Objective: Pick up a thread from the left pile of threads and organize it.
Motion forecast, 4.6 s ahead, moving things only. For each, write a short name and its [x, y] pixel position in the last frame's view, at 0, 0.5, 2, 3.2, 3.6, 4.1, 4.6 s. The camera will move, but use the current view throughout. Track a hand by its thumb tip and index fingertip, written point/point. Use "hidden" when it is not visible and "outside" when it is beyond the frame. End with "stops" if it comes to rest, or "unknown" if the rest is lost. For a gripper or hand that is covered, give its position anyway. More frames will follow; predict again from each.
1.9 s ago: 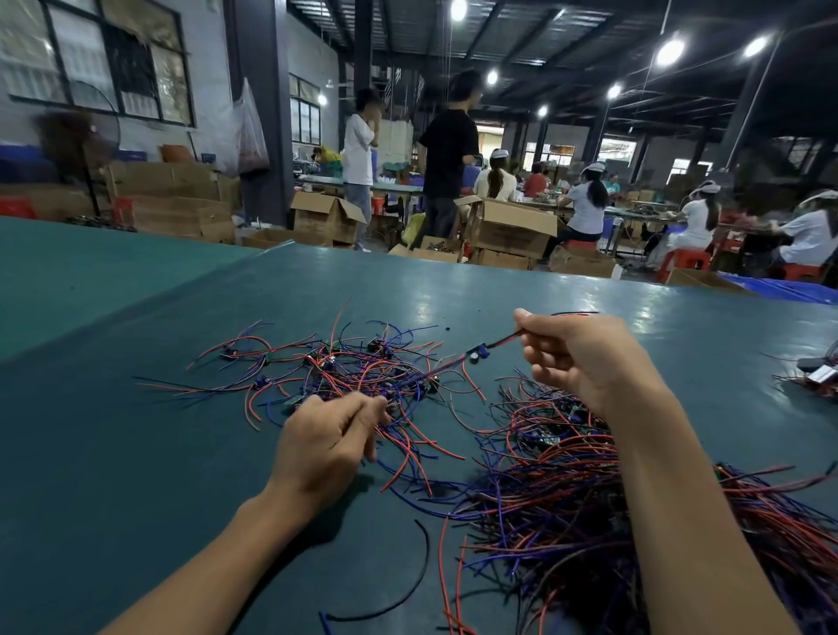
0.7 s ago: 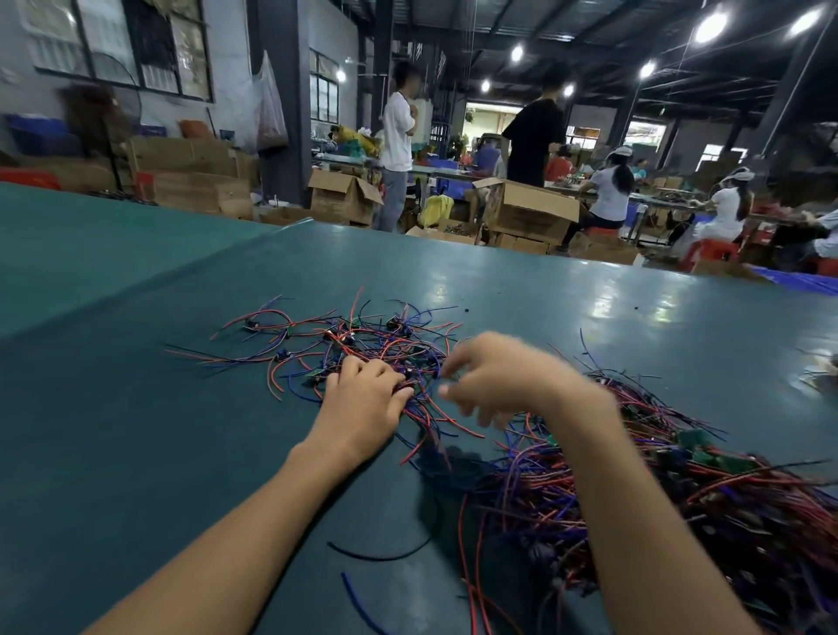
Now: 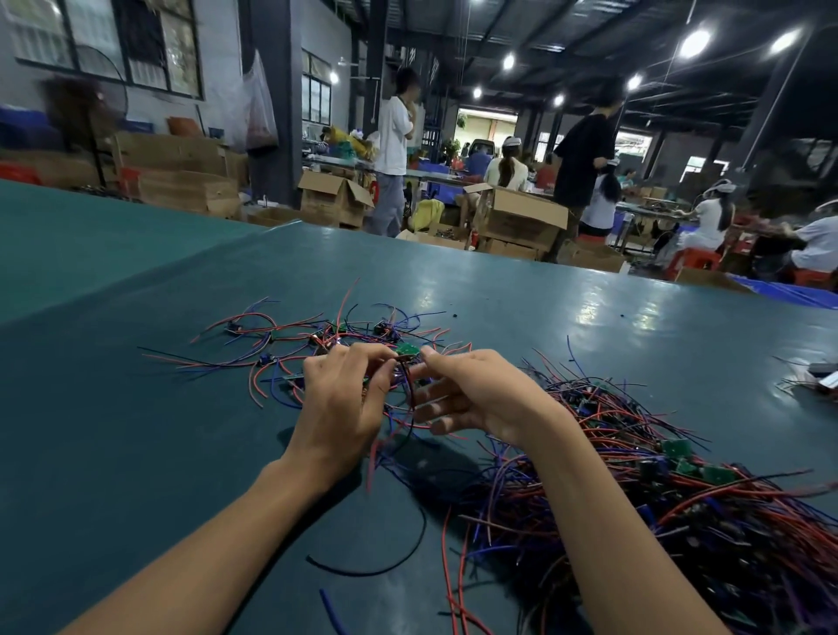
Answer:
small circuit board with wires: [407, 352] [431, 332] [546, 438] hidden hidden hidden hidden
left hand: [387, 365]/[389, 358] [410, 355]/[425, 377] [348, 362]/[368, 366] [370, 391]/[361, 368] [315, 433]/[318, 431] [286, 404]/[303, 394] [285, 402]/[306, 398]
right hand: [419, 351]/[408, 384] [434, 320]/[418, 337] [571, 406]/[537, 407] [489, 422]/[511, 425] [419, 401]/[397, 398] [366, 407]/[362, 398] [416, 391]/[414, 381]

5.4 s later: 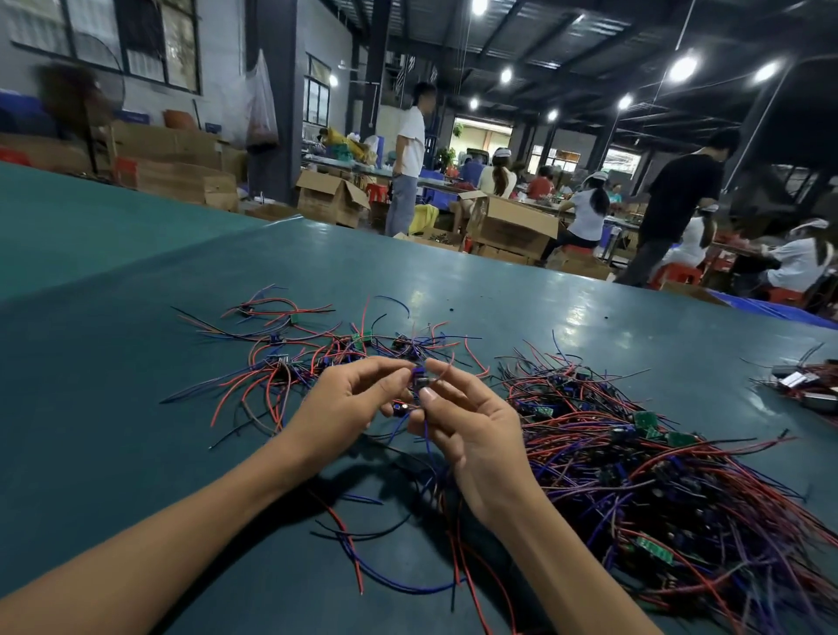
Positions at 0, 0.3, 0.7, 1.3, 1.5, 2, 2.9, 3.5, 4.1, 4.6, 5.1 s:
small circuit board with wires: [420, 377] [413, 387] [414, 382] [591, 329] [582, 372] hidden hidden hidden hidden hidden hidden
small circuit board with wires: hidden hidden hidden hidden hidden [420, 379] [461, 280] [418, 373] [412, 384] [418, 385] [421, 409]
left hand: [405, 374]/[419, 369] [405, 377]/[413, 336] [376, 367]/[386, 334] [379, 391]/[384, 371] [367, 391]/[373, 366] [369, 392]/[374, 380] [374, 388]/[372, 385] [398, 363]/[421, 350] [424, 390]/[421, 404] [434, 404]/[430, 415] [423, 414]/[421, 432]
right hand: [420, 397]/[422, 367] [405, 402]/[408, 367] [423, 387]/[413, 371] [599, 333]/[591, 331] [592, 369]/[586, 377] [425, 378]/[420, 387] [462, 278]/[457, 274] [424, 375]/[415, 363] [418, 389]/[411, 371] [426, 382]/[420, 369] [448, 372]/[433, 382]

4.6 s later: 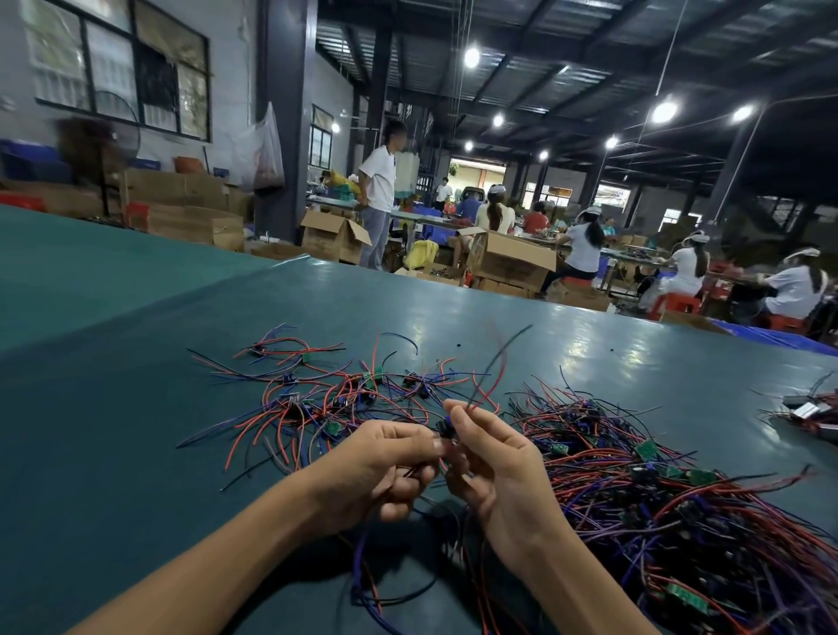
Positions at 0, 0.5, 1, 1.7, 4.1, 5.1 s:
small circuit board with wires: [445, 429] [449, 453] [442, 472] [419, 457] [706, 520] [706, 520]
left hand: [454, 445]/[450, 456] [443, 456]/[442, 475] [441, 477]/[450, 503] [406, 389]/[407, 421] [364, 419]/[357, 404] [362, 418]/[359, 415]
right hand: [446, 423]/[438, 410] [467, 413]/[450, 422] [492, 397]/[464, 405] [403, 448]/[385, 478] [510, 374]/[508, 345] [433, 443]/[447, 445]

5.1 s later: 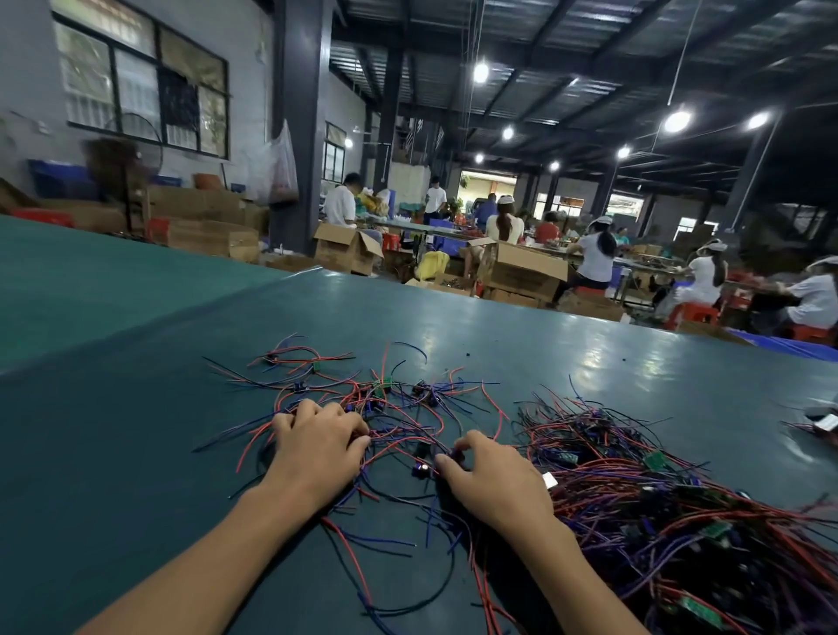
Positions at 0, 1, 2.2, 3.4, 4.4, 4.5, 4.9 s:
small circuit board with wires: [454, 458] [450, 418] [434, 441] [419, 469] [417, 525] [415, 524] [412, 483]
left hand: [370, 426]/[367, 423] [431, 420]/[440, 394] [439, 432]/[438, 424] [418, 413]/[401, 427] [383, 394]/[378, 408] [380, 398]/[378, 407] [368, 387]/[368, 387]
right hand: [440, 451]/[454, 453] [455, 418]/[436, 411] [438, 450]/[431, 425] [413, 475]/[403, 469] [410, 527]/[396, 522] [408, 527]/[393, 521] [410, 479]/[391, 475]

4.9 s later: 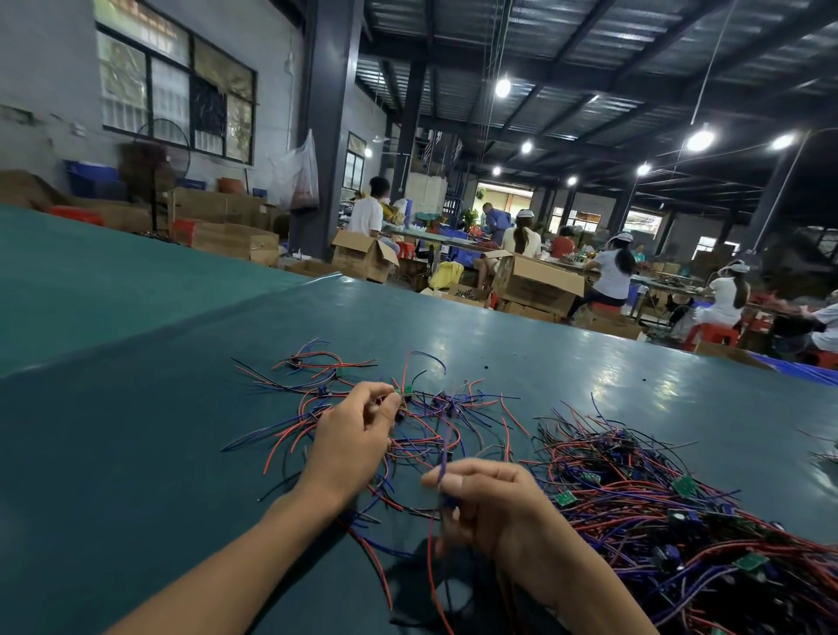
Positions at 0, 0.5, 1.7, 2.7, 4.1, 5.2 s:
small circuit board with wires: [446, 498] [492, 437] [686, 490] [729, 495] stops
small circuit board with wires: hidden hidden [444, 461] [483, 492] [497, 452] [446, 478]
left hand: [395, 397]/[395, 397] [462, 435]/[478, 460] [378, 426]/[350, 418] [479, 472]/[470, 470] [446, 427]/[454, 412] [466, 453]/[462, 462]
right hand: [442, 492]/[419, 487] [497, 431]/[483, 429] [716, 487]/[697, 491] [463, 484]/[450, 473] [507, 441]/[483, 434] [452, 477]/[435, 473]

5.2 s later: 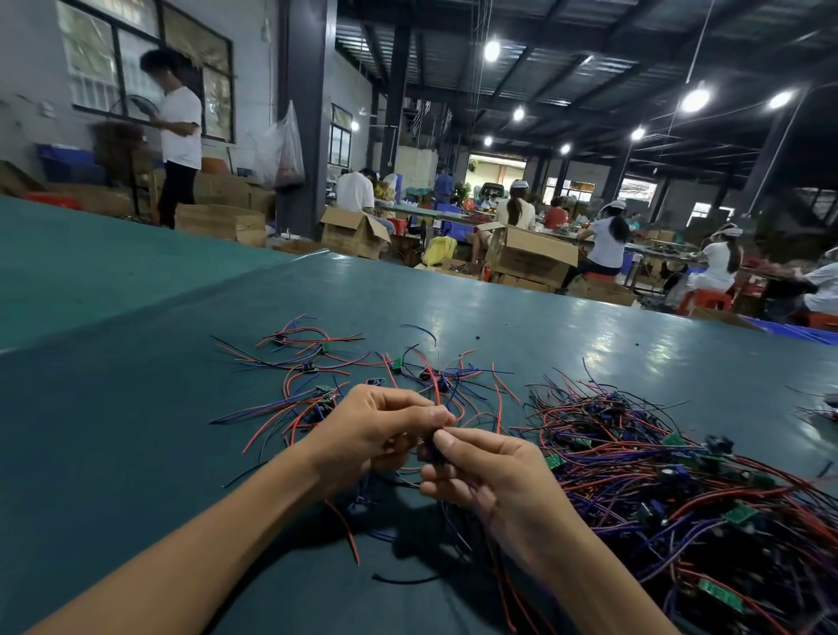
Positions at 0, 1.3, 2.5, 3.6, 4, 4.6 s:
small circuit board with wires: [433, 445] [426, 449] [396, 366] [598, 355] hidden hidden
small circuit board with wires: [409, 435] [409, 435] [409, 435] [409, 435] [411, 420] [433, 398]
left hand: [450, 418]/[448, 428] [445, 417]/[451, 423] [389, 373]/[420, 358] [415, 416]/[416, 395] [421, 424]/[415, 411] [436, 408]/[442, 381]
right hand: [436, 442]/[419, 439] [439, 441]/[427, 447] [483, 405]/[436, 457] [628, 349]/[592, 348] unknown

